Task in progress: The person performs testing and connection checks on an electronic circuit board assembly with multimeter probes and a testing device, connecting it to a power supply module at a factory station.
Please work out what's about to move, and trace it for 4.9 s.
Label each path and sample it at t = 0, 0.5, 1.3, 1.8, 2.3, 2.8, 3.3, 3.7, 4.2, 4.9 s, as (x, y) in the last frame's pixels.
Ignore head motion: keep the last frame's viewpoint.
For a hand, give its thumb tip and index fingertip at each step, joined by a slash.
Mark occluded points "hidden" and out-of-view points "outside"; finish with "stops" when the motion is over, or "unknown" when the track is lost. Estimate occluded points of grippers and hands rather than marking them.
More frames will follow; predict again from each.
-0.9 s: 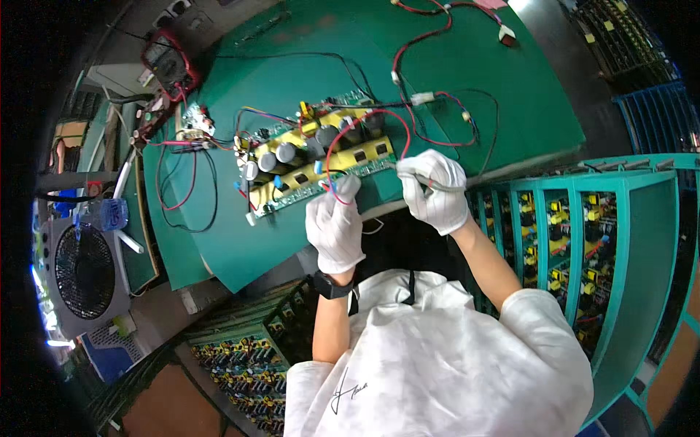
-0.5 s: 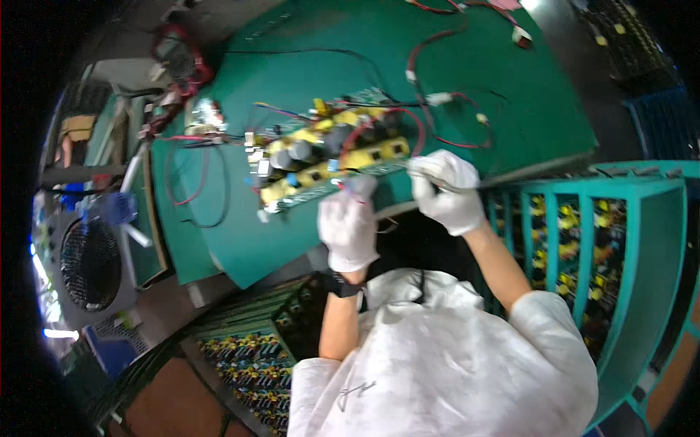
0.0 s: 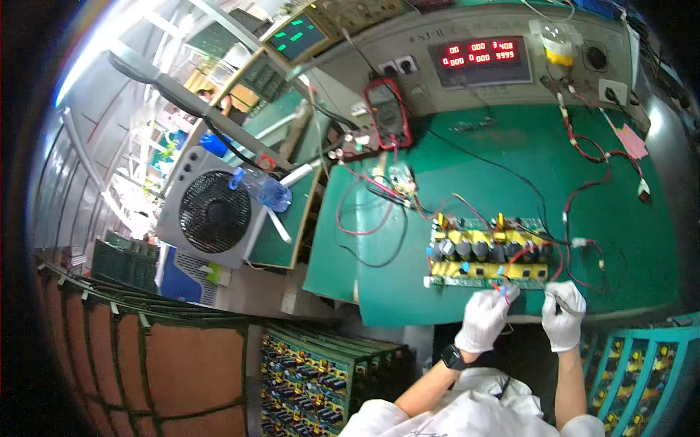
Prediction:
grey test probe: (561, 302) (581, 205) (556, 196) (551, 190) (551, 191) (550, 193) (535, 183) (536, 193) (534, 189) (624, 197)
red test lead with clip: (527, 250) (518, 192) (505, 215) (502, 210) (501, 212) (503, 216) (494, 200) (491, 211) (485, 208) (589, 231)
left hand: (501, 302)/(515, 289) (498, 289)/(511, 280) (499, 297)/(507, 288) (500, 293)/(512, 281) (499, 294)/(510, 281) (501, 297)/(513, 285) (497, 286)/(507, 277) (502, 297)/(507, 292) (501, 292)/(510, 281) (610, 286)/(611, 271)
right hand: (549, 293)/(551, 292) (572, 205)/(575, 194) (551, 203)/(553, 191) (548, 199)/(549, 187) (548, 200)/(548, 188) (546, 201)/(547, 190) (524, 189)/(526, 179) (531, 202)/(533, 191) (530, 199)/(530, 190) (621, 196)/(619, 184)

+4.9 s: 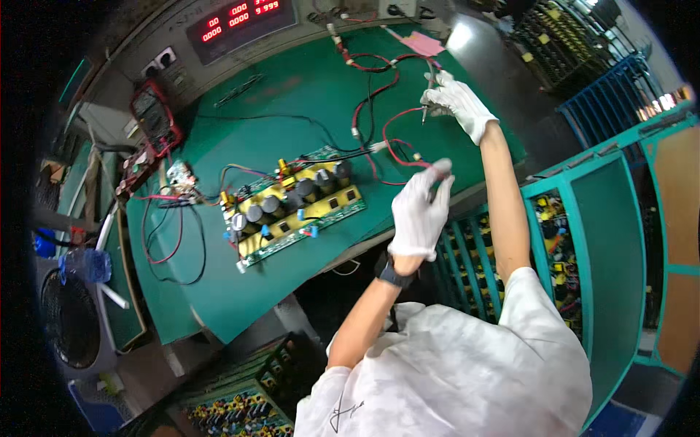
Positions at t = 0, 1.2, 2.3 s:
grey test probe: (429, 93) (453, 123) (453, 123)
left hand: (447, 179)/(441, 164) (362, 278)/(357, 256) (274, 165)/(262, 168)
right hand: (425, 94)/(420, 85) (436, 74)/(428, 53) (371, 154)/(359, 139)

